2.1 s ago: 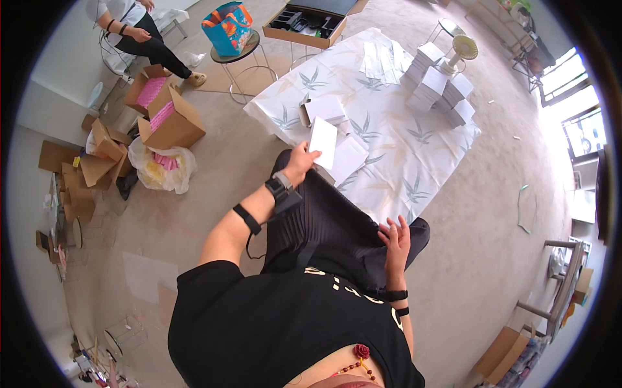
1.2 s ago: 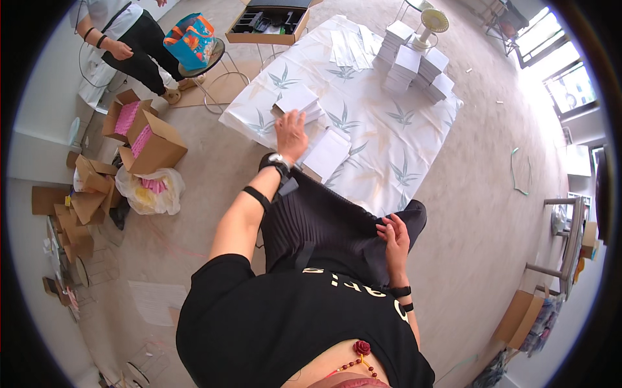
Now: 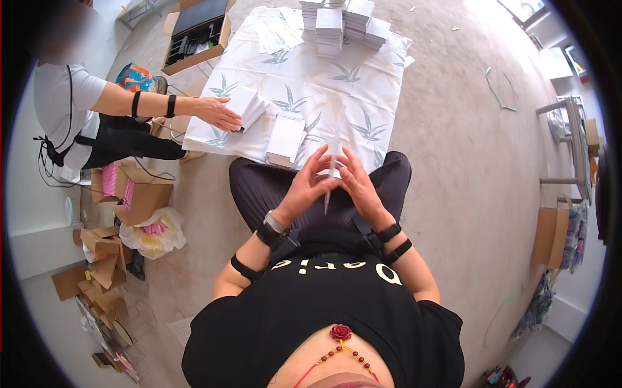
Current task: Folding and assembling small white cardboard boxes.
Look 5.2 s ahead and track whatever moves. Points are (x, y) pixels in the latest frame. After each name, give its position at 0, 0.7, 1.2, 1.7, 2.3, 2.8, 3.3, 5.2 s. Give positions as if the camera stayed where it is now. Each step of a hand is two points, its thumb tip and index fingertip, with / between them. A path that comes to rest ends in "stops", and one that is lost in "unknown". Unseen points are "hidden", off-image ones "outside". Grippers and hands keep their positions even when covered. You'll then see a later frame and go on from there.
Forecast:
small white cardboard box: (331, 175) (345, 184) (353, 186) (350, 193) (347, 186) (350, 187) (340, 195) (348, 164)
left hand: (335, 180)/(327, 149) (335, 161)/(335, 149) (332, 168)/(329, 159) (329, 182)/(326, 175) (320, 184)/(321, 175) (322, 194)/(331, 182) (323, 201)/(327, 193) (336, 162)/(344, 158)
right hand: (343, 167)/(343, 150) (358, 172)/(341, 173) (377, 179)/(339, 176) (360, 193)/(339, 181) (348, 211)/(346, 164) (349, 212)/(348, 166) (346, 208)/(335, 183) (357, 170)/(357, 161)

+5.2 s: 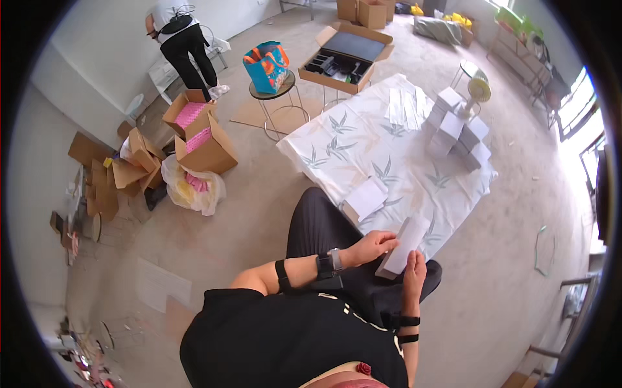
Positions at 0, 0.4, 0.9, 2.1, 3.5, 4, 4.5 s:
small white cardboard box: (404, 246) (403, 244) (399, 245) (395, 239) (384, 267) stops
left hand: (397, 240)/(403, 240) (394, 239)/(400, 241) (392, 235)/(392, 238) (385, 235)/(378, 238) (392, 253)/(395, 237) (384, 254)/(386, 233) (383, 250)/(386, 227)
right hand: (406, 255)/(409, 249) (425, 240)/(416, 254) (420, 239)/(414, 248) (417, 236)/(412, 236) (387, 258)/(389, 250) (404, 267)/(415, 257) (401, 266)/(416, 250)

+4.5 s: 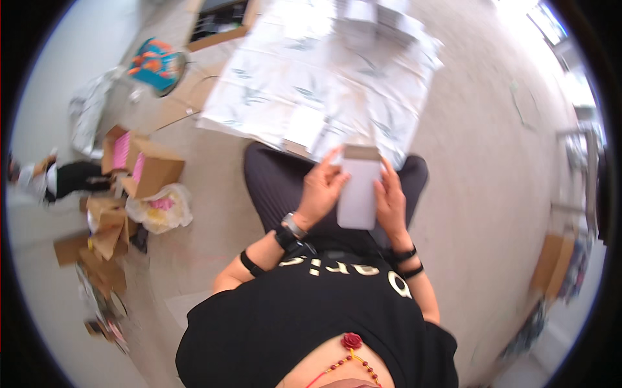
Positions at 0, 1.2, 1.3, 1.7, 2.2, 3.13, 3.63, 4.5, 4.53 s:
small white cardboard box: (359, 188) (360, 208) (359, 203) (357, 201) (354, 201) (355, 201) (357, 202) stops
left hand: (346, 176)/(339, 149) (350, 189)/(357, 172) (347, 185)/(355, 171) (346, 185)/(352, 178) (341, 175)/(343, 180) (341, 167)/(340, 166) (342, 172)/(342, 172) stops
right hand: (376, 183)/(384, 160) (382, 185)/(379, 177) (380, 180)/(377, 174) (376, 181)/(375, 184) (368, 175)/(369, 182) (372, 165)/(372, 171) (373, 169)/(373, 176) (372, 175)/(373, 182) (373, 175)/(374, 182)

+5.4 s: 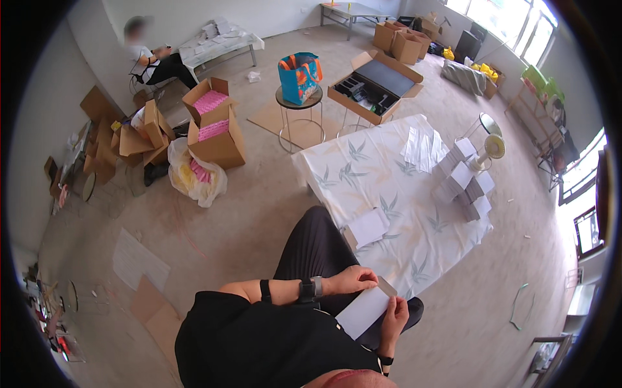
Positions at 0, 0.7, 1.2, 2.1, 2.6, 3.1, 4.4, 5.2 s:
small white cardboard box: (364, 309) (360, 316) (355, 312) (349, 314) (350, 316) (350, 316) (353, 316) (355, 315)
right hand: (394, 298)/(389, 301) (394, 304)/(389, 308) (381, 303)/(379, 304) (377, 298)/(377, 292) (377, 301)/(375, 297) (378, 302)/(375, 298) (369, 307)/(382, 297) (373, 309)/(380, 304)

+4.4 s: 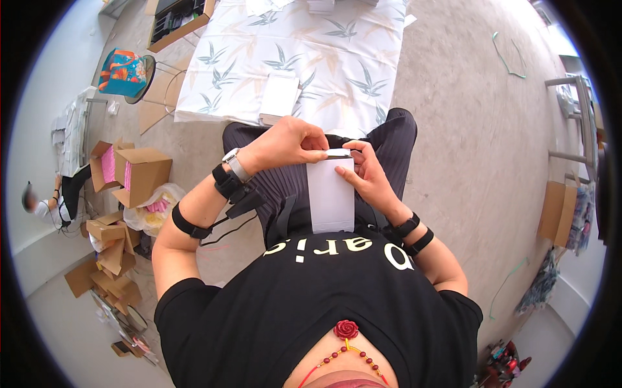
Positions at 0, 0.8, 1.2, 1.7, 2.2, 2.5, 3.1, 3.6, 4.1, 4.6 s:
small white cardboard box: (331, 193) (331, 185) (332, 183) (329, 184) (328, 187) (328, 188) (329, 188) (328, 190) (316, 179) (214, 80)
left hand: (322, 155)/(323, 150) (311, 164)/(318, 154) (311, 164)/(319, 155) (307, 160)/(318, 155) (310, 173)/(319, 162) (309, 174)/(319, 162) (311, 169)/(321, 157) (311, 173)/(321, 164) (306, 157)/(307, 144) (227, 93)/(221, 99)
right hand: (337, 170)/(343, 147) (344, 168)/(347, 155) (349, 156)/(345, 153) (347, 158)/(342, 154) (347, 171)/(344, 158) (344, 182)/(341, 158) (346, 177)/(342, 157) (344, 179)/(340, 161) (339, 153)/(345, 123) (363, 147)/(362, 127)

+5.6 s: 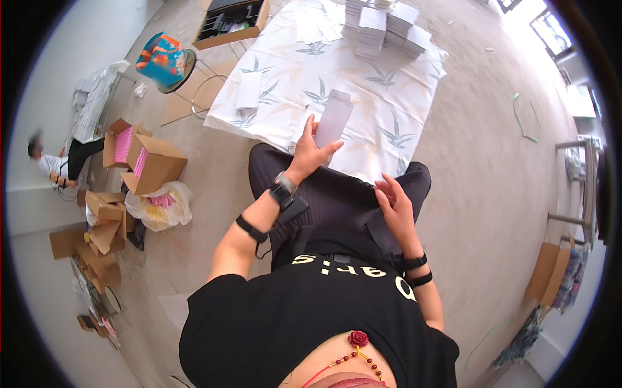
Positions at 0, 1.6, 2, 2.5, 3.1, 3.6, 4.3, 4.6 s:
small white cardboard box: (332, 120) (368, 180) (367, 182) (368, 187) (360, 180) (359, 187) (355, 198) (360, 199)
left hand: (341, 145)/(313, 117) (362, 173)/(362, 158) (360, 178)/(357, 163) (357, 177)/(351, 171) (349, 175)/(348, 172) (356, 188)/(357, 187) (356, 188)/(361, 181) (356, 183)/(357, 172)
right hand: (379, 193)/(384, 176) (377, 183)/(379, 176) (377, 184)/(379, 176) (375, 187)/(378, 177) (368, 200)/(379, 164) (367, 206)/(374, 167) (360, 194)/(362, 174) (369, 184)/(370, 177)

